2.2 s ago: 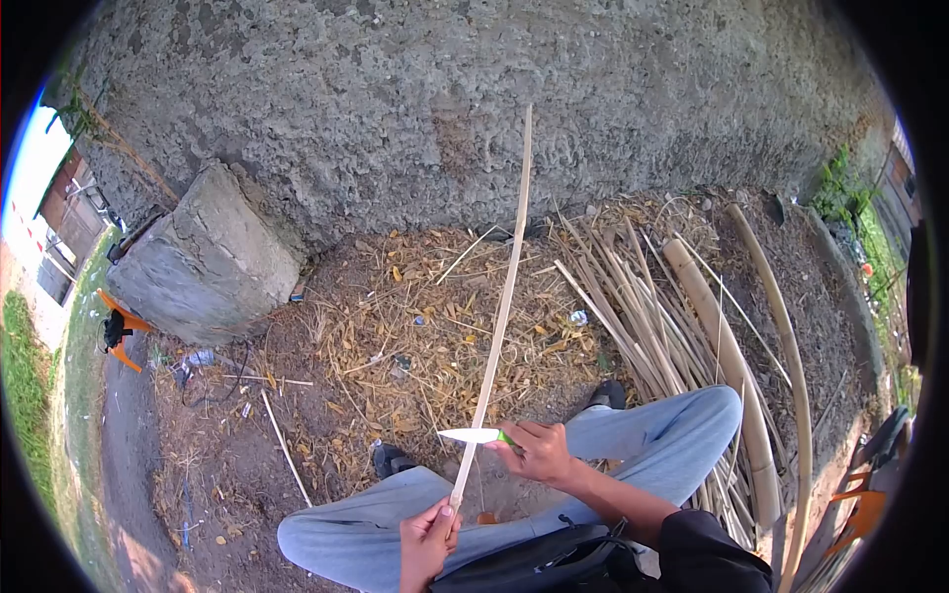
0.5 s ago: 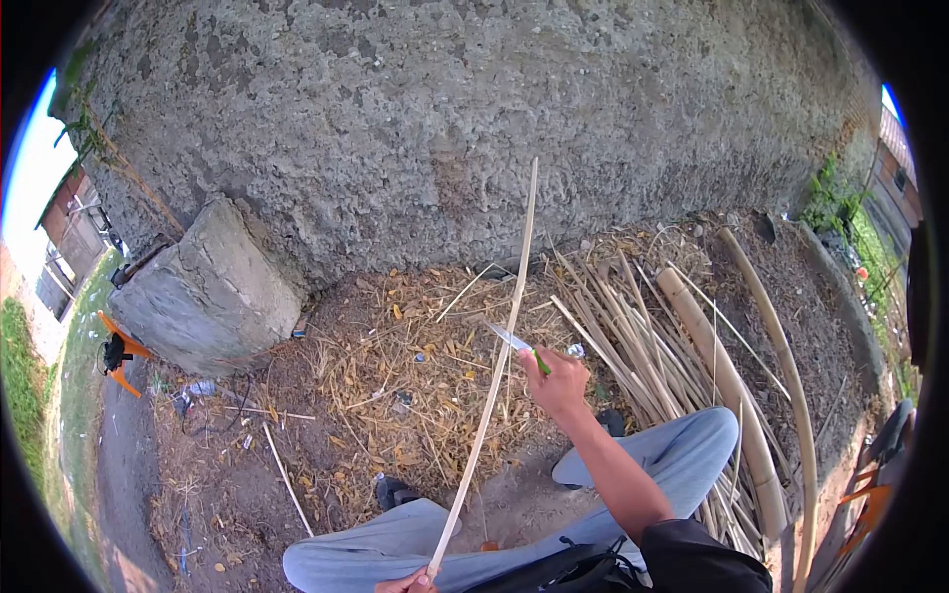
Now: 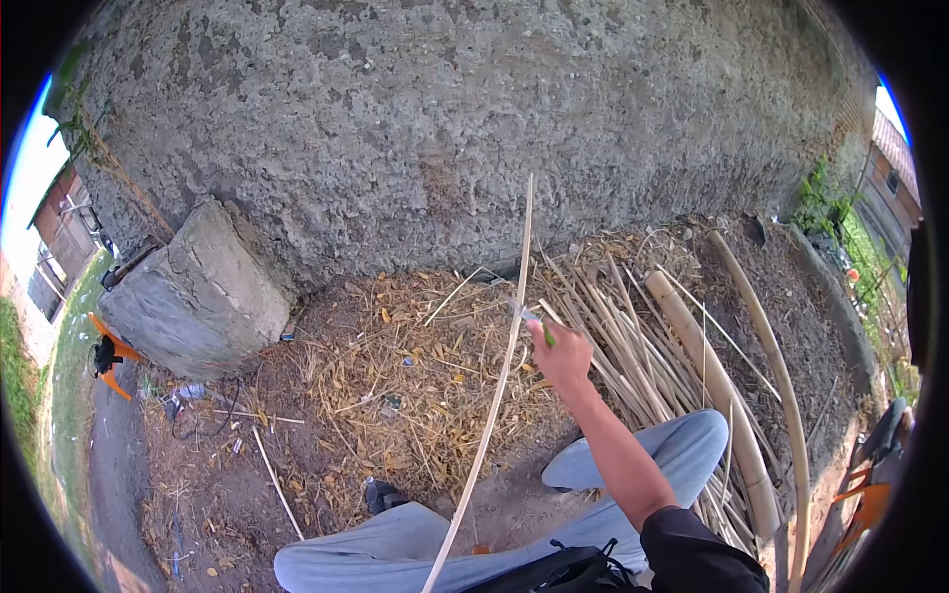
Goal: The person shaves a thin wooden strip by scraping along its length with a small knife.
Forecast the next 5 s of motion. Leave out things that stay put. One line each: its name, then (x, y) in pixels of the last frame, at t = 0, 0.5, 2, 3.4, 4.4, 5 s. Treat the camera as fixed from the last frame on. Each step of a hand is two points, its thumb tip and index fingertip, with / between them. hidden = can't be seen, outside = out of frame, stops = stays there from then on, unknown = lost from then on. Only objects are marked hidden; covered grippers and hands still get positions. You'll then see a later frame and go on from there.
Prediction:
long thin wooden strip: hidden hidden (481, 332) (480, 324) (524, 337) (528, 369)
small green-handled knife: hidden hidden (481, 503) (491, 476) (534, 379) (565, 318)

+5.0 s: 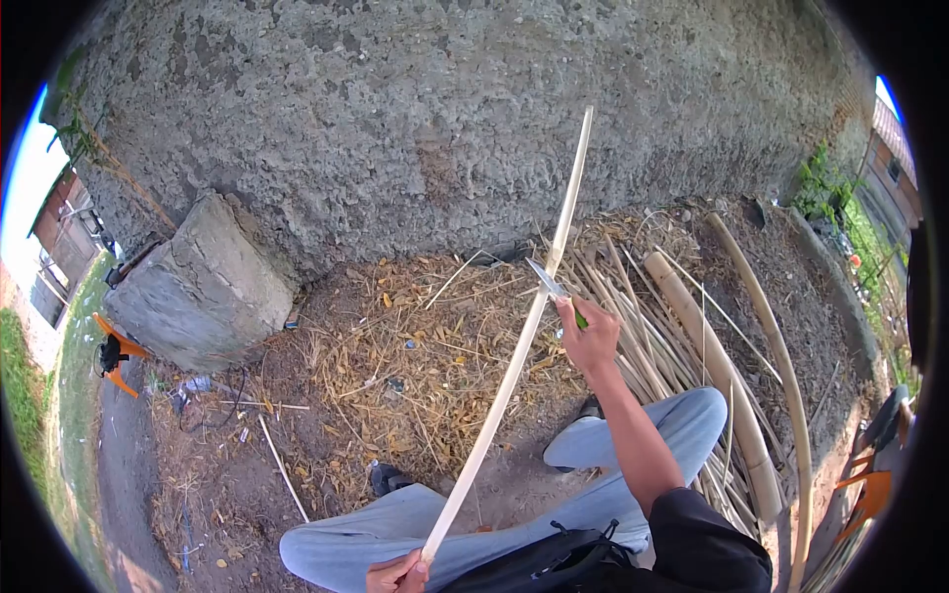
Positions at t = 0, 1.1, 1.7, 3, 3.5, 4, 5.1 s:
long thin wooden strip: (523, 344) (456, 343) (480, 307) (482, 301) (476, 298) (466, 297) (469, 305)
small green-handled knife: (559, 294) (549, 382) (471, 464) (482, 471) (482, 453) (471, 467) (466, 470)
left hand: (423, 563)/(423, 549) (414, 552)/(400, 535) (464, 480)/(459, 468) (472, 486)/(474, 481) (469, 483)/(466, 471) (456, 484)/(447, 478) (456, 487)/(461, 477)
right hand: (564, 301)/(572, 299) (547, 384)/(555, 375) (482, 475)/(485, 454) (488, 482)/(495, 464) (485, 467)/(490, 448) (477, 479)/(484, 461) (474, 479)/(481, 461)

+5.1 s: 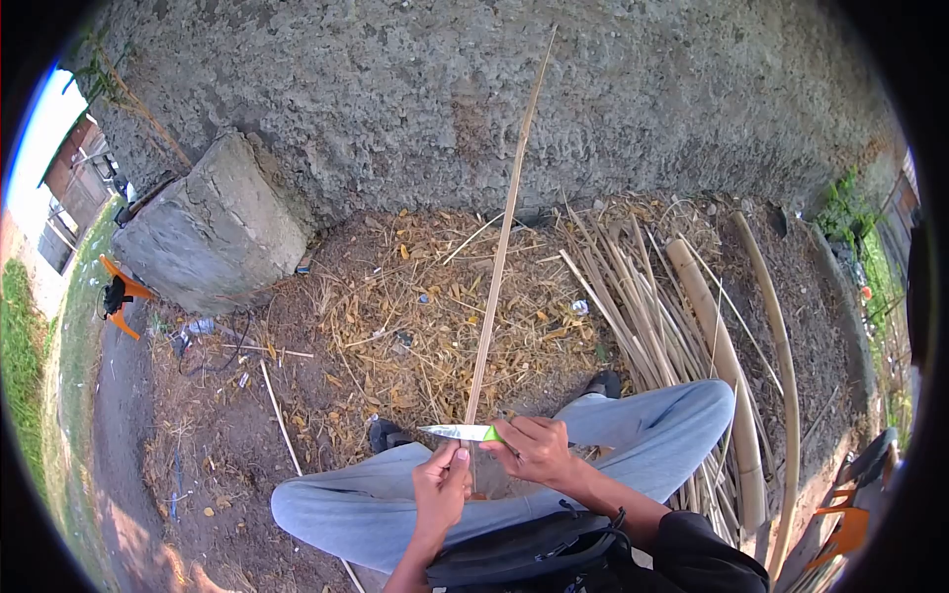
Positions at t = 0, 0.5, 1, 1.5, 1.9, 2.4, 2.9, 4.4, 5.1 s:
long thin wooden strip: (500, 259) (499, 256) (499, 251) (514, 255) (508, 252) (508, 249) (506, 249) (440, 288) (480, 309)
small green-handled knife: (479, 433) (487, 402) (490, 359) (522, 262) (521, 226) (534, 177) (537, 157) (558, 253) (553, 249)
left hand: (465, 450)/(471, 440) (466, 449)/(470, 434) (467, 453)/(473, 436) (468, 456)/(473, 440) (464, 457)/(470, 440) (467, 457)/(473, 445) (462, 457)/(468, 444) (380, 550)/(371, 546) (388, 544)/(381, 544)
right hand: (486, 443)/(496, 425) (490, 410)/(499, 394) (499, 365)/(510, 350) (517, 283)/(524, 273) (521, 236)/(527, 234) (533, 181)/(539, 178) (535, 161)/(544, 157) (553, 237)/(570, 236) (531, 241)/(514, 246)

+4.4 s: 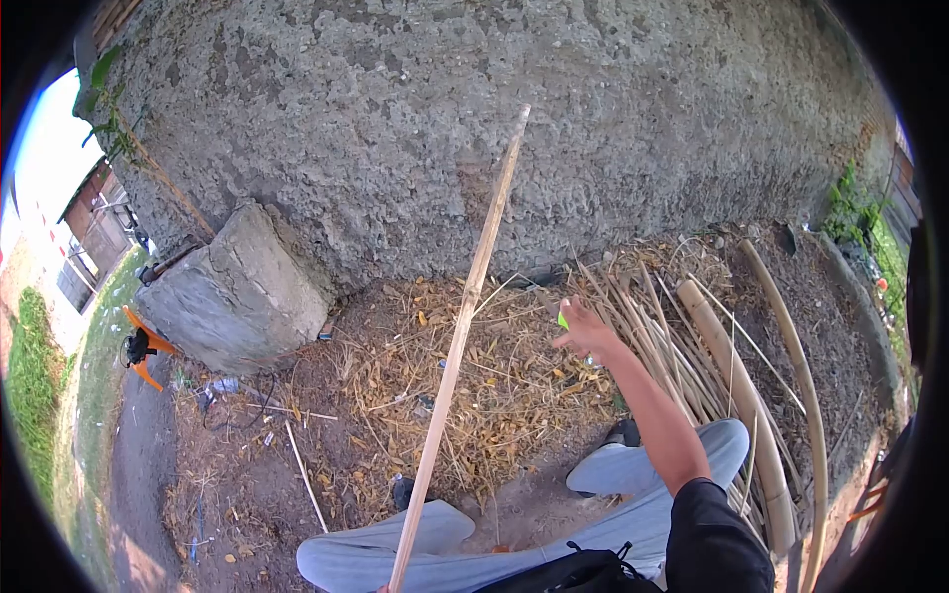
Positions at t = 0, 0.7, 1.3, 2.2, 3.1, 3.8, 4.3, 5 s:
long thin wooden strip: (454, 359) (489, 380) (485, 392) (477, 411) (495, 453) stops
small green-handled knife: (564, 317) (555, 319) (566, 339) (541, 393) (510, 477) stops
left hand: outside (408, 591)/(402, 591) (309, 569)/(291, 553) (440, 480)/(432, 461) (480, 508)/(491, 503) (482, 516)/(483, 505) (479, 511)/(492, 508) (483, 520)/(492, 516)
right hand: (557, 303)/(576, 299) (533, 313)/(519, 318) (519, 345)/(519, 349) (501, 402)/(490, 401) (513, 487)/(514, 467) (522, 486)/(522, 469) (511, 487)/(513, 468) (511, 485)/(517, 468)

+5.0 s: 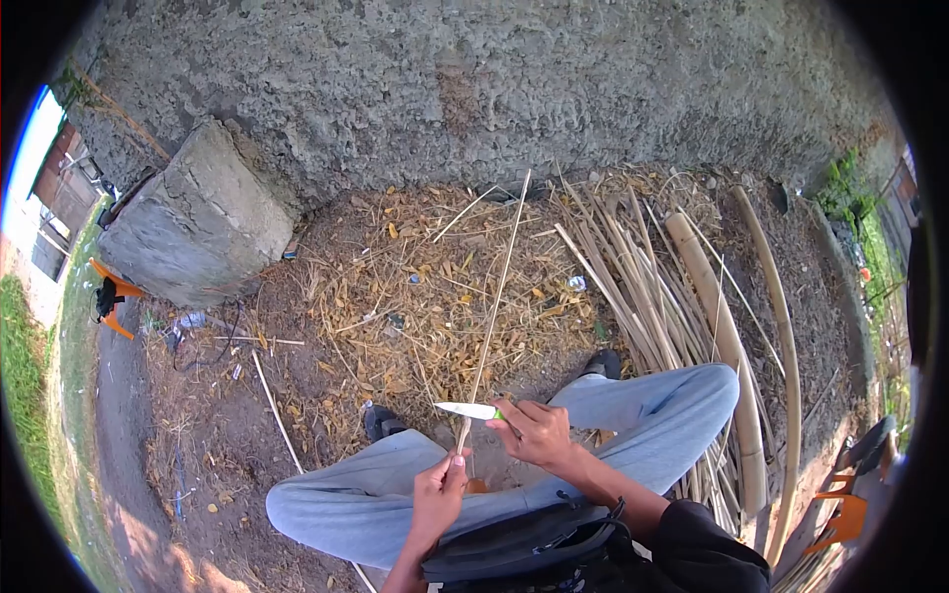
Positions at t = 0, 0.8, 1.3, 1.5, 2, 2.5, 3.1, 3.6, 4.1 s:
long thin wooden strip: (479, 378) (497, 395) (504, 402) (503, 405) (492, 406) (386, 393) (444, 359) (458, 365) (483, 363)
small green-handled knife: (488, 412) (532, 340) (575, 286) (586, 278) (578, 272) (570, 304) (496, 365) (513, 365) (503, 406)
left hand: (460, 460)/(470, 455) (457, 496)/(457, 487) (424, 529)/(424, 532) (419, 535)/(421, 539) (409, 539)/(410, 552) (365, 531)/(376, 545) (425, 465)/(436, 451) (441, 459)/(448, 440) (453, 447)/(467, 451)
right hand: (491, 421)/(498, 401) (535, 349)/(545, 335) (577, 297)/(586, 287) (589, 286)/(594, 275) (583, 281)/(584, 267) (567, 303)/(567, 325) (500, 376)/(497, 362) (519, 375)/(512, 367) (507, 417)/(506, 398)

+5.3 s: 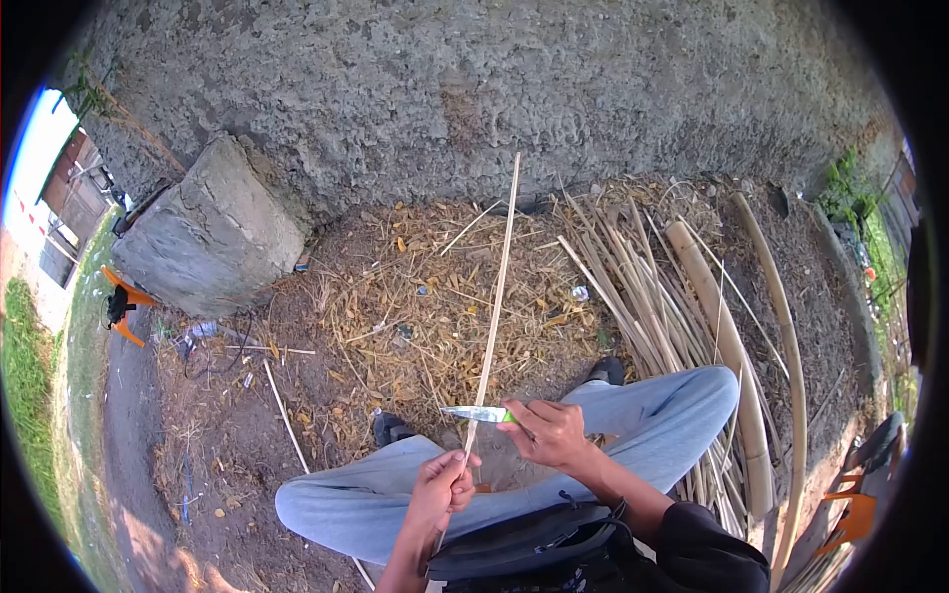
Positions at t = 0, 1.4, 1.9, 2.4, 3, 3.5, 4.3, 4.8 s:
long thin wooden strip: (486, 366) (502, 395) (489, 407) (475, 416) (425, 392) (464, 408) (397, 430) (434, 366)
small green-handled knife: (495, 415) (543, 326) (549, 294) (546, 282) (558, 349) (562, 275) (557, 284) (491, 386)
left hand: (461, 454)/(476, 463) (451, 503)/(465, 513) (427, 523)/(437, 538) (410, 535)/(416, 554) (396, 500)/(407, 520) (408, 532)/(413, 547) (367, 551)/(376, 563) (415, 467)/(431, 472)
right hand: (501, 425)/(509, 402) (546, 335)/(552, 323) (553, 297)/(559, 288) (548, 286)/(555, 277) (546, 347)/(564, 362) (543, 263)/(529, 280) (551, 289)/(557, 279) (493, 396)/(494, 376)

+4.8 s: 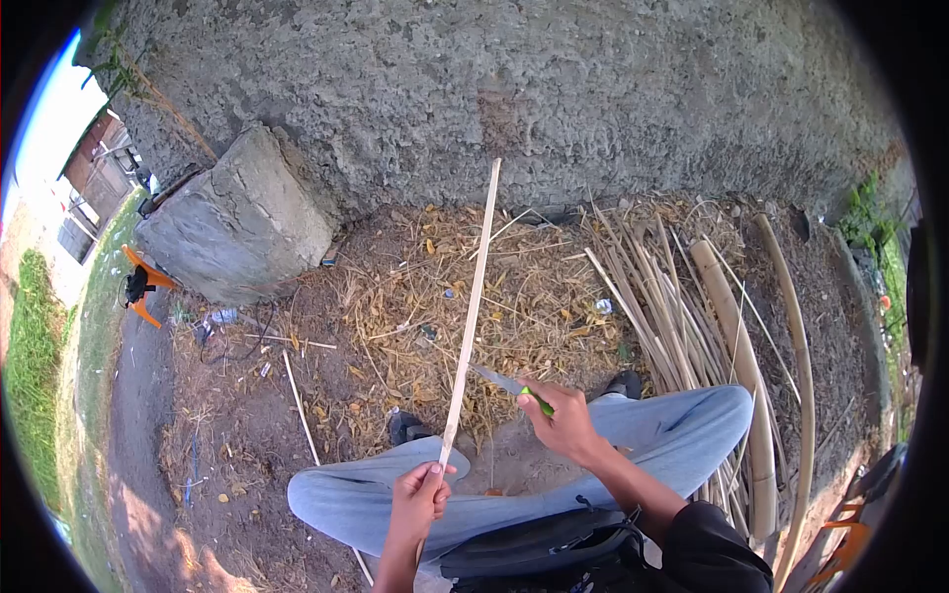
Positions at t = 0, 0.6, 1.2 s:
long thin wooden strip: (463, 368) (505, 361) (511, 367)
small green-handled knife: (519, 390) (510, 421) (513, 420)
left hand: (436, 466)/(452, 472) (472, 453)/(486, 460) (480, 462)/(494, 469)
right hand: (520, 400)/(523, 380) (512, 431)/(517, 409) (518, 430)/(528, 411)

